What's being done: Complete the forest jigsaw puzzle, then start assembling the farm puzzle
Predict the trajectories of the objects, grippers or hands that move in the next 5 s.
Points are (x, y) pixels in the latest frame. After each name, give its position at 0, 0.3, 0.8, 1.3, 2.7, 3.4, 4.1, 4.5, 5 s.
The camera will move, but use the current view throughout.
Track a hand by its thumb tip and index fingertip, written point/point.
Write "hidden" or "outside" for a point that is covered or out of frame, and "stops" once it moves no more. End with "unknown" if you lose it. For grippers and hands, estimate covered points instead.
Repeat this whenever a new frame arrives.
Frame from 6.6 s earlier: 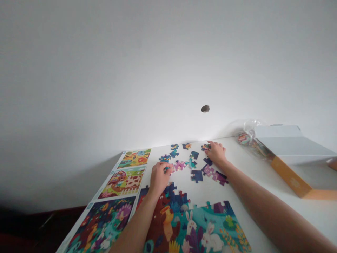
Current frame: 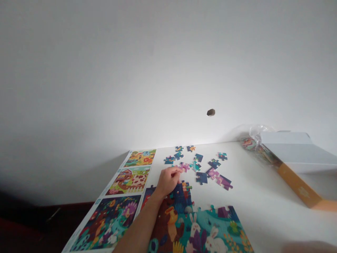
navy edge puzzle piece: (202, 178) (202, 178) (201, 176) (205, 169) (208, 167) (209, 167) (208, 170) stops
purple puzzle piece: (224, 182) (224, 182) (224, 182) (224, 182) (224, 182) (224, 182) (224, 182) (224, 182) (218, 179)
blue and teal puzzle piece: (170, 160) (170, 160) (170, 160) (174, 161) (173, 165) (177, 168) (177, 167) hidden hidden
teal patterned puzzle piece: hidden hidden (174, 172) (171, 170) hidden (167, 169) stops
left hand: (180, 172)/(184, 172) (180, 173)/(184, 172) (179, 171)/(180, 169) (175, 171)/(174, 163) (173, 170)/(172, 160) (171, 166)/(171, 159) (173, 173)/(180, 166) (169, 178)/(182, 169) (174, 173)/(183, 171)

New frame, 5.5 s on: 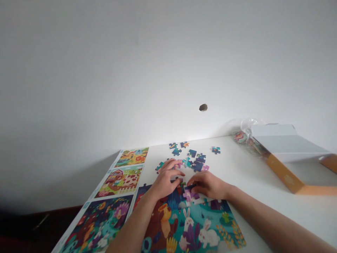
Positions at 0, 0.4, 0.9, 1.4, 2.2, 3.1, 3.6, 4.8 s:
purple puzzle piece: (191, 193) (191, 192) (216, 155) (215, 156) (215, 156) (215, 156) (215, 157) hidden
pink and purple puzzle piece: (205, 168) (205, 168) (205, 168) (203, 169) (211, 179) (202, 169) (201, 170) (199, 168)
left hand: (179, 178)/(185, 177) (180, 179)/(185, 179) (182, 182)/(189, 177) (188, 187)/(195, 174) (184, 181)/(189, 172) (185, 183)/(189, 173) (185, 184)/(189, 174) (171, 169)/(172, 163)
right hand: (193, 191)/(188, 189) (193, 187)/(189, 185) (215, 156)/(215, 152) (201, 175)/(201, 168) (209, 172)/(204, 170) (199, 165)/(201, 162) (214, 158)/(221, 157) (200, 171)/(197, 161)

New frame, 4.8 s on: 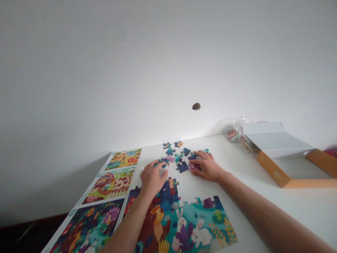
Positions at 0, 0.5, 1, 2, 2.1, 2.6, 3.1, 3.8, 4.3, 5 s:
navy edge puzzle piece: (182, 167) (182, 167) (188, 165) hidden hidden (193, 160) stops
pink and purple puzzle piece: (193, 167) hidden hidden hidden hidden (202, 160) stops
turquoise puzzle piece: (179, 157) (179, 157) (179, 157) (186, 171) (185, 172) (181, 183) (179, 182) (181, 183) (183, 189) (183, 196)
left hand: (165, 170)/(166, 164) (163, 170)/(167, 162) (169, 171)/(169, 163) (177, 180)/(180, 170) (174, 177)/(180, 168) (171, 175)/(181, 171) (171, 175)/(180, 177) (174, 176)/(179, 176) (176, 174)/(177, 183) (176, 179)/(177, 186)
right hand: (193, 170)/(191, 161) (198, 165)/(190, 161) (194, 168)/(191, 168) (188, 179)/(184, 167) (188, 178)/(184, 168) (186, 189)/(181, 184) (185, 189)/(180, 187) (186, 187)/(178, 182) (184, 184)/(180, 181) (184, 193)/(176, 193)

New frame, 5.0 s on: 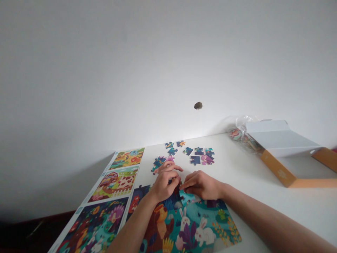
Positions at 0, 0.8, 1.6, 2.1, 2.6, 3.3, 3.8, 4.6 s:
turquoise puzzle piece: (186, 195) (188, 193) (188, 193) (184, 179) (184, 177) (182, 174) (169, 161) (180, 167)
left hand: (179, 177)/(179, 185) (179, 178)/(179, 187) (180, 179)/(180, 188) (179, 175)/(180, 182) (178, 173)/(179, 179) (177, 172)/(176, 175) (165, 164)/(165, 165) (174, 169)/(174, 171)
right hand: (186, 191)/(179, 192) (188, 198)/(182, 193) (187, 204)/(184, 192) (187, 177)/(185, 177) (188, 172)/(192, 181) (189, 172)/(192, 176) (198, 165)/(196, 159) (194, 168)/(193, 163)

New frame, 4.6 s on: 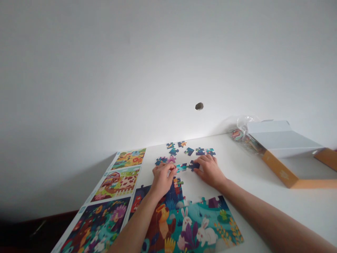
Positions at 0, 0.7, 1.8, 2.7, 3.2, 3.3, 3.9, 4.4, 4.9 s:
turquoise puzzle piece: (182, 167) (184, 165) (191, 162) stops
pink flower puzzle piece: (172, 160) (172, 160) (179, 166) stops
left hand: (175, 169)/(175, 171) (164, 169)/(165, 161) (173, 172)/(178, 169) (162, 167)/(160, 161) (160, 166)/(161, 162) (165, 167)/(166, 164) (176, 171)/(177, 166) (161, 167)/(157, 165) (163, 168)/(160, 164)

